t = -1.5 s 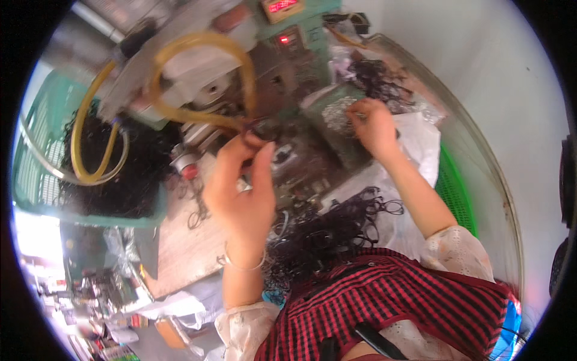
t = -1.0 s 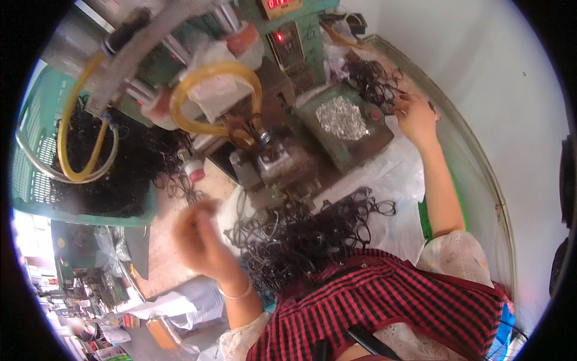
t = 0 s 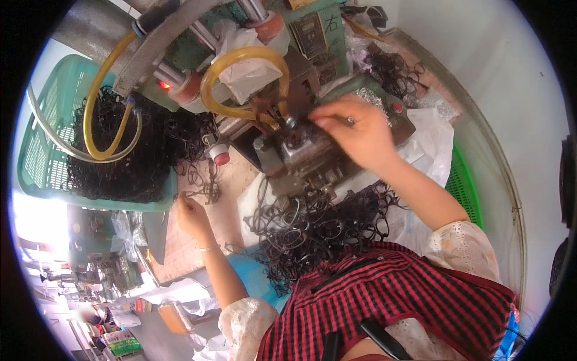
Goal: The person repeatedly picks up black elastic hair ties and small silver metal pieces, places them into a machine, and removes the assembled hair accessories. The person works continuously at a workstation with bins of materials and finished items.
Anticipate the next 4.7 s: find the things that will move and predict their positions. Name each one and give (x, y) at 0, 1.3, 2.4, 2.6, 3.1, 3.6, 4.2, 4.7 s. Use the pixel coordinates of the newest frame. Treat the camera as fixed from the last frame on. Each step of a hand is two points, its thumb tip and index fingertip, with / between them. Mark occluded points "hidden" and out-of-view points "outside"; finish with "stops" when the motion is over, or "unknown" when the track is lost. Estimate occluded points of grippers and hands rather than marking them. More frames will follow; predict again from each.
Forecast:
dark eyeglass frame: (198, 191) (171, 142) (271, 115) (270, 119) (276, 111) (276, 111) (284, 147) hidden
dark eyeglass frame: hidden hidden hidden hidden (185, 179) (208, 202) (182, 162) (266, 128)
left hand: (188, 199)/(183, 195) (159, 154)/(177, 135) (283, 136)/(274, 127) (276, 146)/(268, 140) (182, 190)/(180, 187) (209, 196)/(207, 200) (178, 178)/(168, 171) (273, 147)/(264, 135)
right hand: (327, 122)/(321, 114) (295, 138)/(294, 106) (355, 109)/(358, 106) (341, 109)/(343, 105) (370, 110)/(365, 103) (370, 127)/(365, 120) (299, 137)/(294, 106) (364, 118)/(364, 109)

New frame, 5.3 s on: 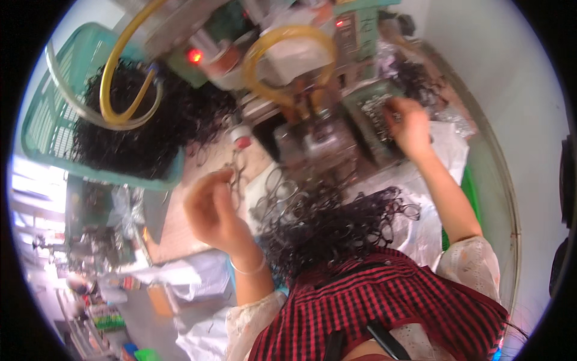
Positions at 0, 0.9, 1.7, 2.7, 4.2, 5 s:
dark eyeglass frame: hidden (200, 143) (234, 167) (341, 94) hidden hidden
dark eyeglass frame: hidden hidden hidden hidden (197, 154) (300, 110)
left hand: (228, 177)/(219, 169) (208, 149)/(206, 144) (229, 164)/(217, 159) (297, 243)/(287, 205) (196, 154)/(203, 160) (311, 121)/(303, 116)
right hand: (390, 112)/(390, 106) (347, 122)/(342, 111) (350, 139)/(342, 111) (400, 105)/(397, 99) (344, 149)/(332, 107) (384, 120)/(383, 114)

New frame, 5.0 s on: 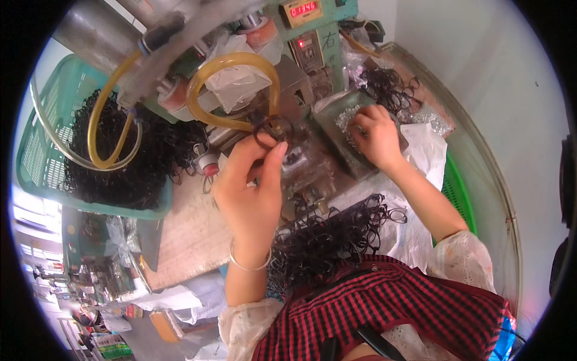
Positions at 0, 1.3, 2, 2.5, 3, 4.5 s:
dark eyeglass frame: hidden (199, 175) (186, 195) (266, 137) (291, 123) (291, 123)
left hand: (278, 144)/(270, 140) (205, 178)/(206, 176) (168, 202)/(156, 191) (270, 152)/(264, 144) (246, 197)/(236, 188) (243, 183)/(234, 174)
right hand: (358, 129)/(356, 123) (349, 144)/(343, 136) (298, 160)/(293, 125) (360, 125)/(364, 118) (364, 123)/(362, 116) (355, 116)/(354, 109)

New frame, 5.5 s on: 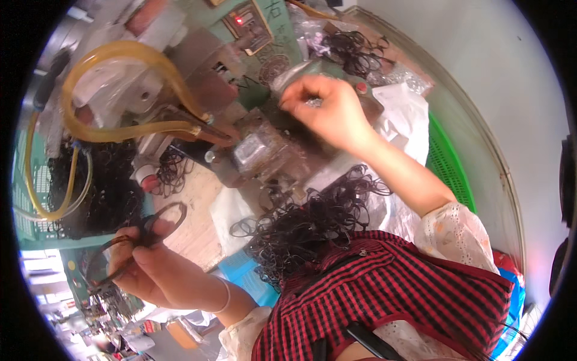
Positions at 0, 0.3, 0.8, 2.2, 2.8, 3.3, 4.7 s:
dark eyeglass frame: (138, 242) (135, 196) (136, 188) (212, 124) (235, 108) (235, 108) hidden
dark eyeglass frame: hidden hidden hidden hidden hidden (171, 173) (124, 222)
left hand: (132, 245)/(123, 234) (131, 203)/(124, 199) (133, 193)/(126, 192) (223, 141)/(218, 140) (218, 211)/(209, 208) (175, 168)/(169, 170) (138, 223)/(129, 211)
right hand: (292, 105)/(289, 99) (247, 148)/(243, 120) (252, 142)/(249, 117) (321, 99)/(319, 91) (320, 99)/(318, 95) (325, 91)/(322, 85) (277, 99)/(269, 92)

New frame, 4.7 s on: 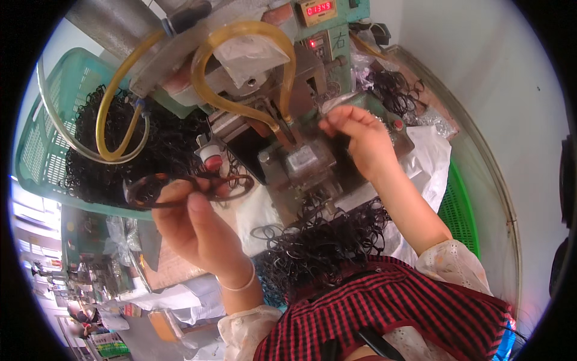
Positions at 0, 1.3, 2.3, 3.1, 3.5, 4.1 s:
dark eyeglass frame: (188, 189) (205, 199) (282, 126) (292, 126) (292, 126) (295, 170)
dark eyeglass frame: hidden hidden hidden (204, 179) (215, 221) (175, 169)
left hand: (189, 197)/(183, 183) (189, 211)/(168, 197) (292, 141)/(282, 147) (205, 177)/(201, 179) (213, 215)/(211, 219) (178, 179)/(171, 173)
right hand: (333, 121)/(326, 114) (301, 157)/(303, 130) (355, 144)/(350, 130) (362, 123)/(358, 115) (364, 146)/(357, 138) (302, 150)/(299, 122)

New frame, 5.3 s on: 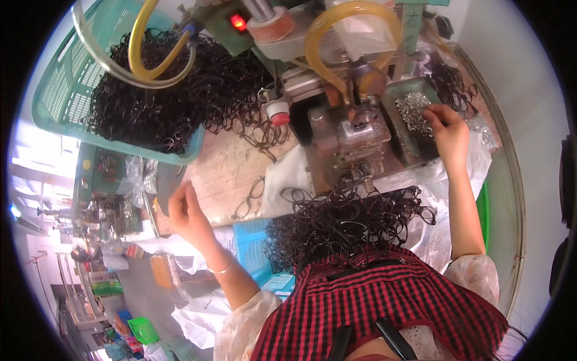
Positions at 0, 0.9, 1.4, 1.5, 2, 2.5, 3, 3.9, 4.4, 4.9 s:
dark eyeglass frame: (365, 83) (365, 83) (337, 118) (353, 166) hidden hidden hidden hidden hidden hidden
dark eyeglass frame: hidden (239, 142) (225, 107) (236, 144) (347, 86) (364, 83) (364, 83) (348, 142) hidden hidden
dark eyeglass frame: hidden hidden hidden hidden hidden hidden (253, 148) (226, 111) (331, 95) (382, 82)
left hand: (186, 189)/(188, 186) (238, 146)/(235, 139) (211, 118)/(207, 109) (208, 149)/(200, 139) (345, 107)/(339, 99) (246, 167)/(239, 157) (253, 137)/(247, 145) (212, 120)/(209, 117) (341, 117)/(333, 110) (370, 121)/(360, 107)
right hand: (428, 113)/(428, 107) (376, 109)/(377, 85) (359, 119)/(361, 86) (364, 143)/(362, 100) (422, 110)/(425, 105) (427, 118)/(430, 111) (422, 110)/(421, 105) (357, 116)/(360, 88) (410, 117)/(415, 112) (427, 97)/(426, 86)

